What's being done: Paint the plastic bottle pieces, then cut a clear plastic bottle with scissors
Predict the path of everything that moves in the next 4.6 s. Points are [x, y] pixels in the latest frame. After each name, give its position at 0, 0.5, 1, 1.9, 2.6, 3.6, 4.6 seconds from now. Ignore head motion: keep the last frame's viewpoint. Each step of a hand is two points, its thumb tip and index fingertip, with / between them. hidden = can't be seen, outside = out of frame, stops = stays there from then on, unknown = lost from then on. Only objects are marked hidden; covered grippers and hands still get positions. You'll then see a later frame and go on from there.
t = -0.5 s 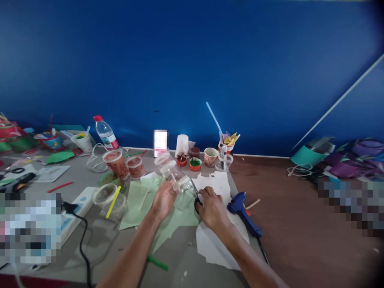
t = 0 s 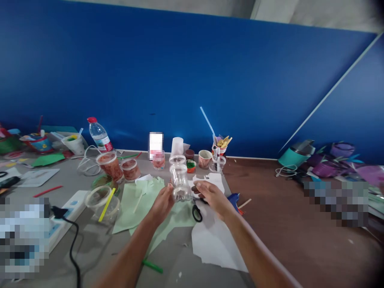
clear plastic bottle: [180, 178] [193, 182] [197, 178] [197, 182] [200, 180] [196, 182] [206, 190]
strip of whitish tape: [176, 186] [184, 193] [183, 191] [182, 191] [185, 191] [183, 191] [182, 193]
left hand: [174, 183]/[181, 186] [173, 184]/[181, 180] [181, 192]/[184, 189] [179, 192]/[182, 193] [186, 193]/[187, 190] [181, 188]/[181, 193] [180, 184]/[178, 189]
right hand: [195, 185]/[190, 187] [196, 187]/[189, 183] [199, 183]/[195, 180] [198, 184]/[193, 184] [201, 182]/[196, 181] [191, 185]/[195, 181] [206, 202]/[196, 189]

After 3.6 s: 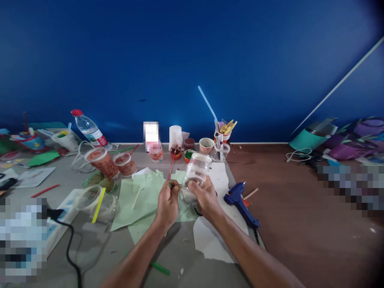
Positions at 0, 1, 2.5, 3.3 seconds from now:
clear plastic bottle: [195, 177] [206, 187] [199, 177] [200, 177]
strip of whitish tape: [181, 187] [180, 189] [174, 182] [180, 191]
left hand: [178, 183]/[179, 189] [177, 180]/[175, 185] [179, 184]/[178, 187] [187, 198]/[186, 196]
right hand: [189, 181]/[194, 175] [206, 202]/[194, 186] [206, 183]/[197, 172] [193, 185]/[193, 172]

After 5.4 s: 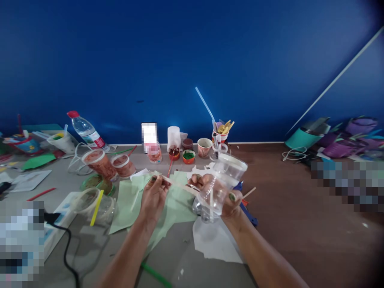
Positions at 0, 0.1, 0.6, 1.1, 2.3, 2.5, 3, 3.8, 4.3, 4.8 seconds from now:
clear plastic bottle: [219, 186] [217, 182] [213, 176] [214, 180] [203, 176] [204, 178] [219, 186] [224, 180] [215, 176] [207, 175]
strip of whitish tape: [175, 183] [174, 181] [161, 173] [187, 189] [178, 187] [179, 188] [178, 207] [165, 198] [184, 214] [271, 279]
left hand: [164, 175]/[160, 181] [162, 175]/[158, 179] [148, 173]/[159, 176] [192, 196]/[195, 202] [187, 193]/[186, 191] [182, 191]/[181, 191] [178, 211]/[179, 211] [162, 201]/[163, 203] [183, 226]/[190, 222] [274, 262]/[284, 249]
right hand: [235, 196]/[209, 181] [230, 191]/[208, 174] [223, 177]/[207, 165] [227, 179]/[209, 165] [196, 179]/[195, 178] [205, 179]/[198, 175] [234, 188]/[199, 176] [243, 181]/[218, 172] [225, 178]/[205, 172] [209, 181]/[198, 175]

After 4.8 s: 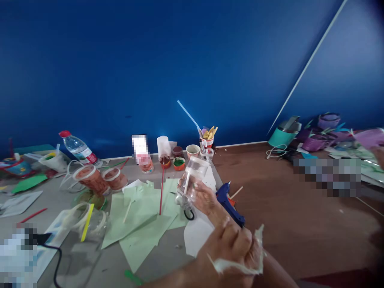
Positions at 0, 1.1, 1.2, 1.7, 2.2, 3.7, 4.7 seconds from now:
clear plastic bottle: [191, 180] [179, 186] [176, 184] [150, 179] [147, 179] [152, 184] [155, 188]
black-handled scissors: [187, 202] [187, 202] [187, 202] [187, 202] [186, 199] [175, 195] [173, 197]
strip of whitish tape: [243, 268] [251, 253] stops
left hand: [251, 254]/[259, 241] [170, 193]/[174, 186] [173, 197]/[177, 188] [148, 186]/[152, 181] [140, 181]/[153, 180] [147, 185]/[156, 182] [155, 188]/[159, 187]
right hand: [193, 185]/[184, 181] [181, 193]/[176, 179] [177, 195]/[174, 181] [186, 195]/[187, 186] [192, 209]/[191, 200] [184, 202]/[170, 200] [178, 204]/[169, 203]

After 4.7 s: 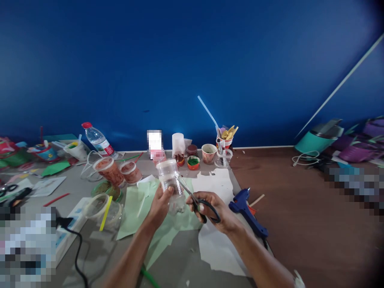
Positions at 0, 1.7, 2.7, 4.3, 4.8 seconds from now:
black-handled scissors: [195, 199] [200, 205] [198, 206] [202, 201] [205, 201]
left hand: [172, 186]/[174, 185] [171, 189]/[181, 193] [180, 190]/[179, 189] [167, 186]/[182, 190] [173, 187]/[182, 188]
right hand: [200, 207]/[187, 204] [202, 205]/[192, 214] [186, 210]/[192, 208] [201, 208]/[196, 213] [199, 209]/[197, 212]

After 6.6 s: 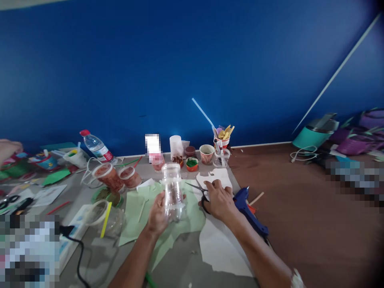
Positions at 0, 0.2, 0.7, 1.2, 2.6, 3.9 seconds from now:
clear plastic bottle: [173, 192] [177, 191] [177, 187] [181, 191] [188, 200] [194, 214]
left hand: [165, 190]/[175, 189] [171, 191]/[177, 187] [173, 189]/[176, 185] [175, 191]/[179, 188] [181, 194]/[185, 190] [184, 198]/[183, 193]
right hand: [204, 200]/[205, 184] [209, 201]/[207, 185] [208, 203]/[208, 192] [207, 207]/[205, 189] [203, 191]/[201, 189] [198, 190]/[193, 185]

